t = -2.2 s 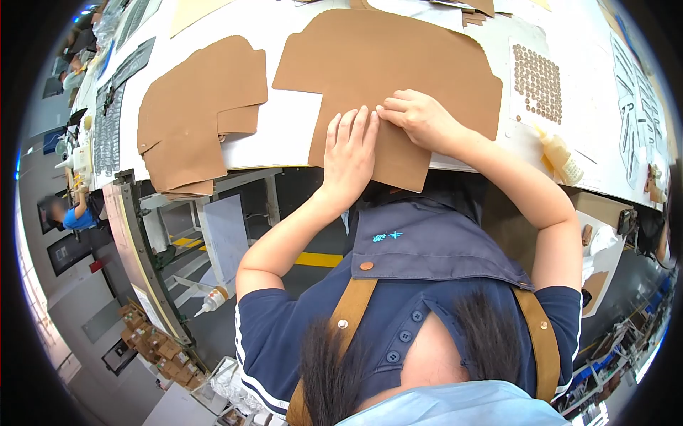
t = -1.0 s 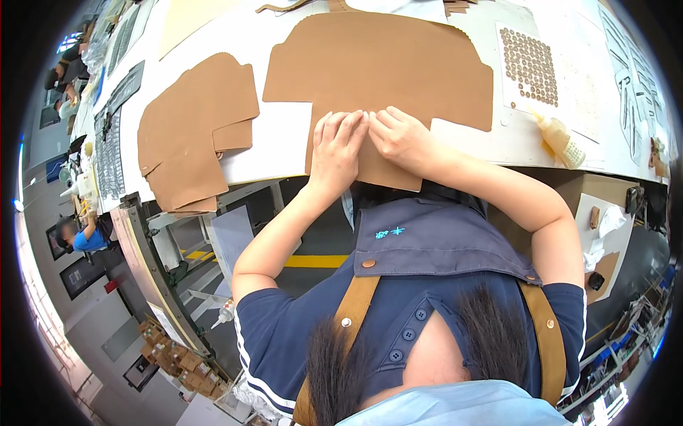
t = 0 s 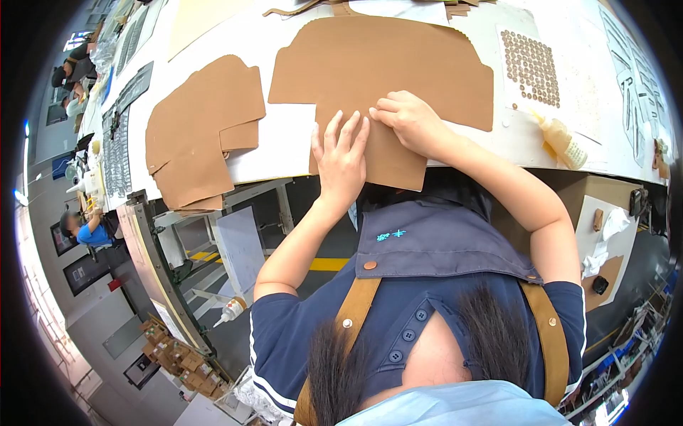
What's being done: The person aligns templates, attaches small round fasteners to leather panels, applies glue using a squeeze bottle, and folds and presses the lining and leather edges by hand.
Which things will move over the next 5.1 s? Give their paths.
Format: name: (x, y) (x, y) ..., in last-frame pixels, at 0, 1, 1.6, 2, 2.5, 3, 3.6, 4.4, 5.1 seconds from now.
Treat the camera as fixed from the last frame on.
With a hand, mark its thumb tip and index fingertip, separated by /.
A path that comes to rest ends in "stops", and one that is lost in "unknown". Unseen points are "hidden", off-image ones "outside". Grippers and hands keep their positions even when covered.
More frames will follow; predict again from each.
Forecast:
brown leather panel: (379, 87) (377, 86) (375, 91) (373, 89) (177, 130) (191, 128) stops
brown leather panel with white lining: hidden hidden hidden outside outside outside outside (400, 70) (402, 71)
left hand: (355, 147)/(366, 121) (347, 138)/(367, 119) (294, 110)/(295, 99) (306, 76)/(277, 57) (127, 151)/(120, 151) (330, 22)/outside outside (406, 156)/(415, 128) (489, 150)/(496, 139)
right hand: (391, 123)/(381, 118) (383, 137)/(378, 126) (410, 113)/(394, 102) (459, 130)/(449, 117) (455, 134)/(446, 120) (455, 139)/(445, 123) (521, 139)/(523, 128) (507, 130)/(510, 127) (507, 150)/(511, 136)

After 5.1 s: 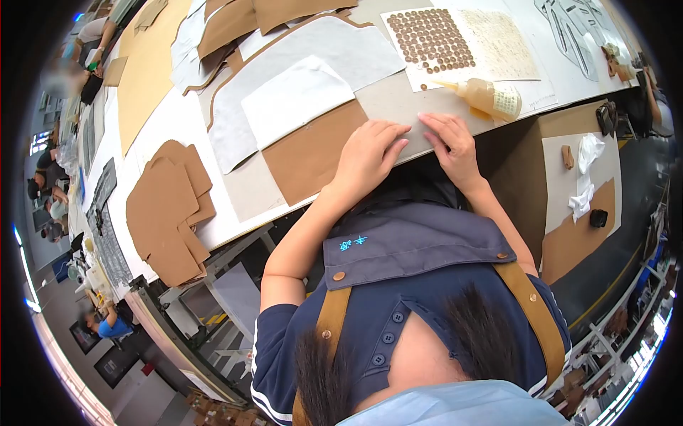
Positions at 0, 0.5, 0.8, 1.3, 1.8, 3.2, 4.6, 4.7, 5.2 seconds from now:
glue squeeze bottle: (490, 98) (490, 98) (485, 96) (497, 97) (514, 86) stops
yellow square template with hole: (480, 113) (480, 113) (480, 113) (480, 113) (483, 106) (329, 132) (301, 131) (302, 130) (294, 133)
small round silver fastener: hidden (414, 121) hidden hidden hidden hidden (301, 130) (300, 129) (284, 140)
left hand: (404, 144)/(407, 130) (412, 127)/(412, 119) (411, 127)/(412, 120) (445, 110)/(461, 117) (480, 107)/(471, 105) (287, 146)/(289, 131) (292, 149)/(299, 130) (292, 149)/(299, 130) (273, 142)/(279, 126)
right hand: (428, 134)/(423, 119) (427, 138)/(420, 120) (476, 109)/(483, 85) (494, 107)/(504, 84) (509, 94)/(530, 74) (341, 140)/(335, 119) (321, 133)/(308, 116) (322, 133)/(308, 116) (325, 126)/(315, 115)

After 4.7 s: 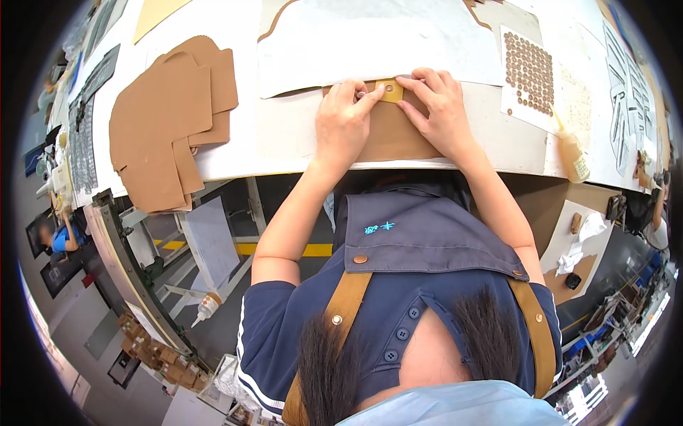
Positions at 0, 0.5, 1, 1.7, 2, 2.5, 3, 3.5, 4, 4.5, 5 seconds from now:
glue squeeze bottle: (573, 155) (573, 155) (573, 155) (573, 155) (573, 155) (573, 155) (573, 155) (573, 155) (573, 155) (587, 161) (545, 116)
yellow square template with hole: (390, 91) (391, 93) (391, 93) (389, 91) (388, 92) (388, 91) (385, 91) (393, 77) (478, 125) stops
small round silver fastener: (381, 87) (367, 92) (392, 107) (392, 85) stops
left hand: (362, 103)/(383, 88) (363, 89)/(366, 74) (375, 106)/(379, 82) (389, 128)/(387, 100) (389, 128)/(387, 101) (388, 128)/(387, 101) (383, 125)/(378, 103) (380, 124)/(375, 103) (378, 117)/(390, 85) (355, 108)/(347, 87) (292, 37)/(278, 23)
right hand: (405, 104)/(401, 80) (419, 101)/(414, 84) (402, 107)/(405, 103) (398, 84)/(399, 77) (395, 85)/(396, 77) (407, 98)/(394, 89) (406, 103)/(389, 90) (411, 88)/(407, 76) (543, 167)/(557, 155) (594, 179)/(592, 166) (564, 145)/(572, 115)

